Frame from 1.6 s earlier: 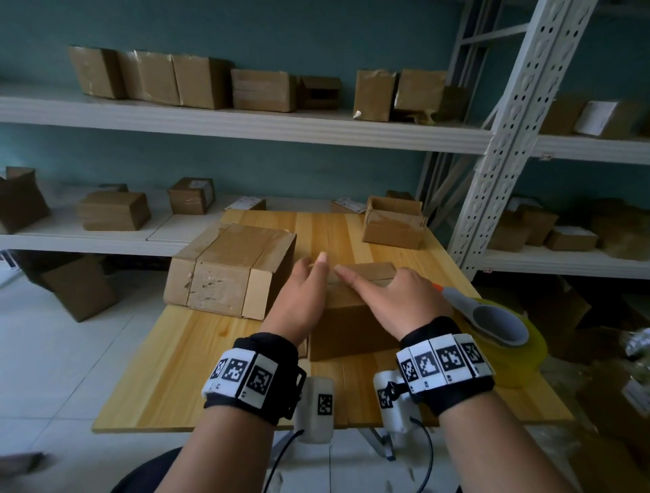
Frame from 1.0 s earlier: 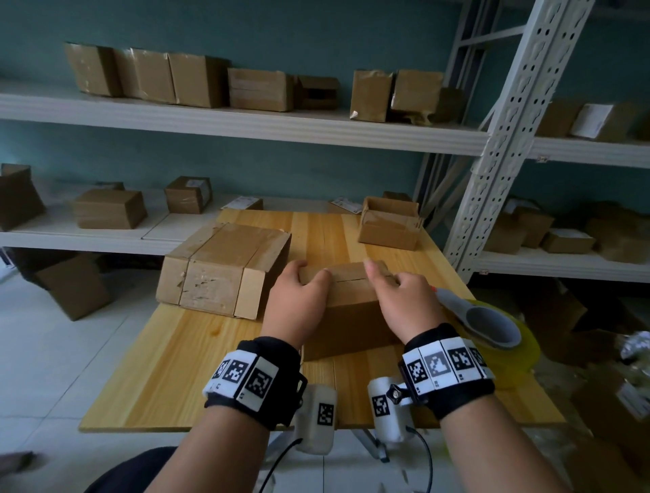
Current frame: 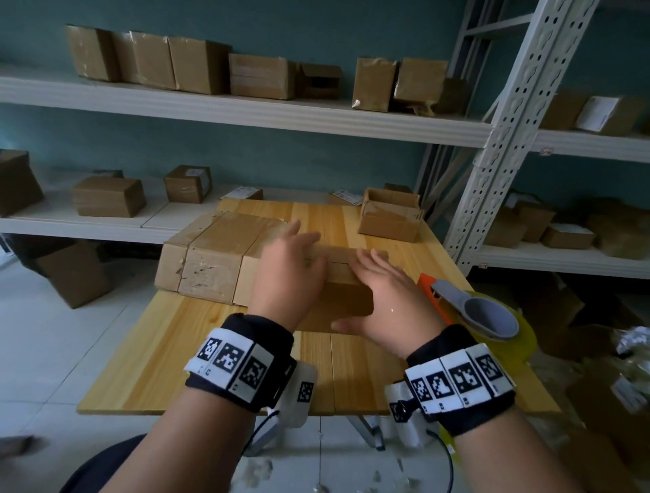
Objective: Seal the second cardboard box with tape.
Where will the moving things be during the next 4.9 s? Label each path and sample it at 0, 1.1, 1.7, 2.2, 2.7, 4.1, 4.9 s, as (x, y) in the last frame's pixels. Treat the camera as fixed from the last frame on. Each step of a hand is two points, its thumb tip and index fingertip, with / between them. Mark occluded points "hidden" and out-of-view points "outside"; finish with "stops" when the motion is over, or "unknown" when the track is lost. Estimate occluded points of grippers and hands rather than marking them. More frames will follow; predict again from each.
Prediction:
small brown cardboard box: (338, 288) (347, 287) (346, 284) (349, 274) (349, 252) (364, 220) (352, 213)
left hand: (327, 248)/(320, 230) (316, 264)/(331, 254) (305, 252)/(322, 267) (301, 249)/(300, 236) (300, 234)/(297, 224) (307, 233)/(303, 211) (320, 232)/(300, 201)
right hand: (329, 319)/(350, 247) (362, 263)/(365, 285) (365, 261)/(394, 244) (372, 260)/(380, 263) (378, 259)/(397, 258) (401, 244)/(408, 237) (383, 256)/(389, 246)

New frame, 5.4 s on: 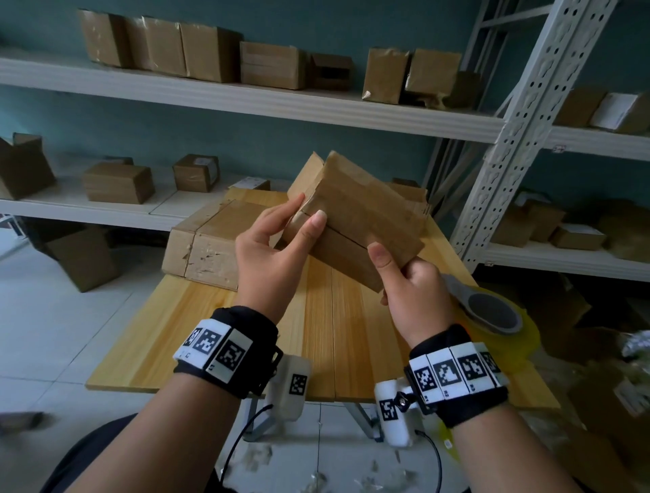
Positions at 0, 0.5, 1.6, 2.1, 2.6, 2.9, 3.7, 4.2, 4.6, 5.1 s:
small brown cardboard box: (357, 221) (351, 244) (352, 273) (348, 246) (369, 181) (357, 197) (367, 222) (371, 220) (361, 231) (365, 243)
left hand: (317, 216)/(304, 196) (330, 232)/(296, 253) (330, 257)/(303, 287) (333, 237)/(284, 261) (336, 212)/(320, 191) (301, 188)/(309, 225) (386, 245)/(340, 183) (345, 240)/(318, 190) (357, 249)/(320, 268) (315, 232)/(308, 270)
right hand: (376, 246)/(380, 287) (367, 258)/(384, 285) (362, 274)/(389, 305) (385, 247)/(393, 286) (376, 237)/(415, 216) (359, 243)/(393, 202) (431, 228)/(410, 239) (425, 232)/(420, 249) (356, 244)/(406, 225) (418, 228)/(406, 245)

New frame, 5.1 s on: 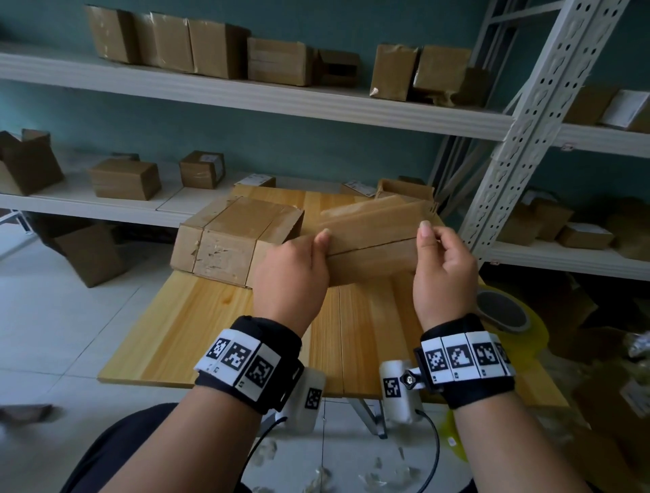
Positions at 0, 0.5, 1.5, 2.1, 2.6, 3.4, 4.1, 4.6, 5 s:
small brown cardboard box: (374, 240) (355, 205) (366, 222) (387, 222) (388, 213) (360, 199) (364, 242) (364, 259) (358, 266)
left hand: (324, 229)/(317, 267) (291, 209)/(289, 206) (304, 228)/(324, 216) (311, 213)/(315, 205) (329, 210)/(353, 214) (299, 224)/(332, 229) (298, 208)/(306, 266) (339, 226)/(313, 262) (319, 227)/(309, 272)
right hand: (428, 225)/(415, 243) (405, 223)/(382, 237) (432, 213)/(452, 200) (433, 205)/(442, 202) (447, 213)/(431, 214) (495, 212)/(408, 201) (389, 241)/(401, 243) (401, 237)/(407, 278) (392, 239)/(413, 279)

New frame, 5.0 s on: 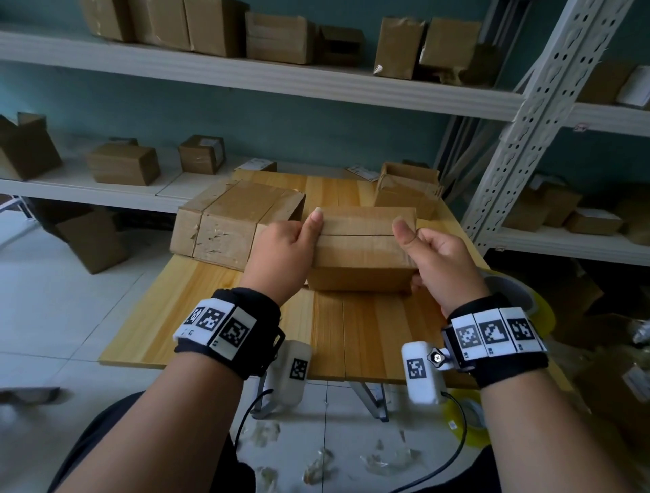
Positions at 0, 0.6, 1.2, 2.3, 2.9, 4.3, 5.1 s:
small brown cardboard box: (361, 249) (362, 254) (360, 253) (356, 253) (357, 253) (357, 204) (371, 168)
left hand: (321, 209)/(310, 255) (341, 219)/(312, 259) (329, 213)/(320, 250) (326, 215)/(311, 255) (329, 215)/(311, 257) (290, 183)/(313, 197) (318, 190)/(318, 171)
right hand: (396, 221)/(417, 263) (393, 227)/(403, 270) (393, 226)/(403, 268) (380, 230)/(399, 266) (390, 230)/(400, 268) (402, 217)/(414, 216) (404, 207)/(383, 216)

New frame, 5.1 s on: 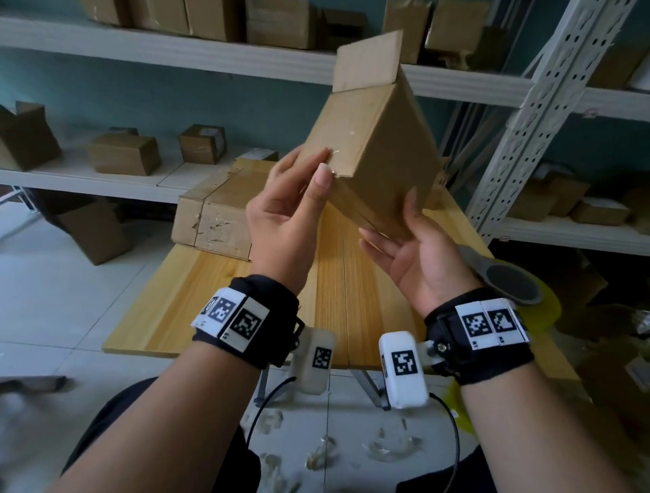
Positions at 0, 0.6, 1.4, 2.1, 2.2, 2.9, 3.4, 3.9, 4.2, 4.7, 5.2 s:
small brown cardboard box: (376, 152) (368, 179) (372, 175) (371, 194) (367, 198) (366, 196) (356, 200) (312, 189) (352, 167) (380, 173) (365, 210)
left hand: (321, 175)/(321, 156) (314, 162)/(312, 174) (311, 182)/(326, 213) (305, 171)/(311, 226) (315, 173)/(321, 204) (299, 169)/(313, 193) (277, 183)/(311, 229) (256, 207)/(300, 201) (293, 203)/(293, 177) (273, 164)/(325, 156) (291, 167)/(331, 182)
right hand: (409, 193)/(387, 203) (399, 194)/(389, 220) (425, 198)/(425, 176) (428, 198)/(420, 197) (420, 204)/(413, 203) (409, 203)/(410, 232) (404, 202)/(409, 204) (382, 210)/(372, 209) (429, 193)/(411, 178) (441, 174)/(419, 176) (397, 231)/(398, 222)

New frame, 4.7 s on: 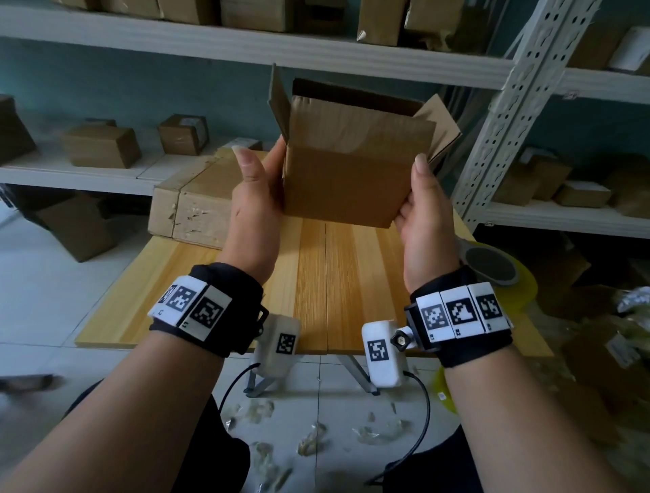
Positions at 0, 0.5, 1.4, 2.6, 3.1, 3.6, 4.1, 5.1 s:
small brown cardboard box: (353, 155) (342, 195) (346, 220) (345, 221) (345, 221) (345, 221) (345, 221) (394, 118)
left hand: (241, 147)/(299, 139) (262, 150)/(308, 167) (294, 168)/(303, 199) (275, 179)/(270, 185) (276, 180)/(273, 187) (283, 186)/(288, 199) (292, 183)/(295, 201) (304, 100)/(339, 116)
right hand: (414, 154)/(395, 158) (374, 215)/(376, 206) (364, 233)/(389, 223) (407, 229)/(440, 199) (410, 243)/(435, 203) (405, 239)/(423, 201) (389, 242)/(390, 228) (430, 109)/(420, 116)

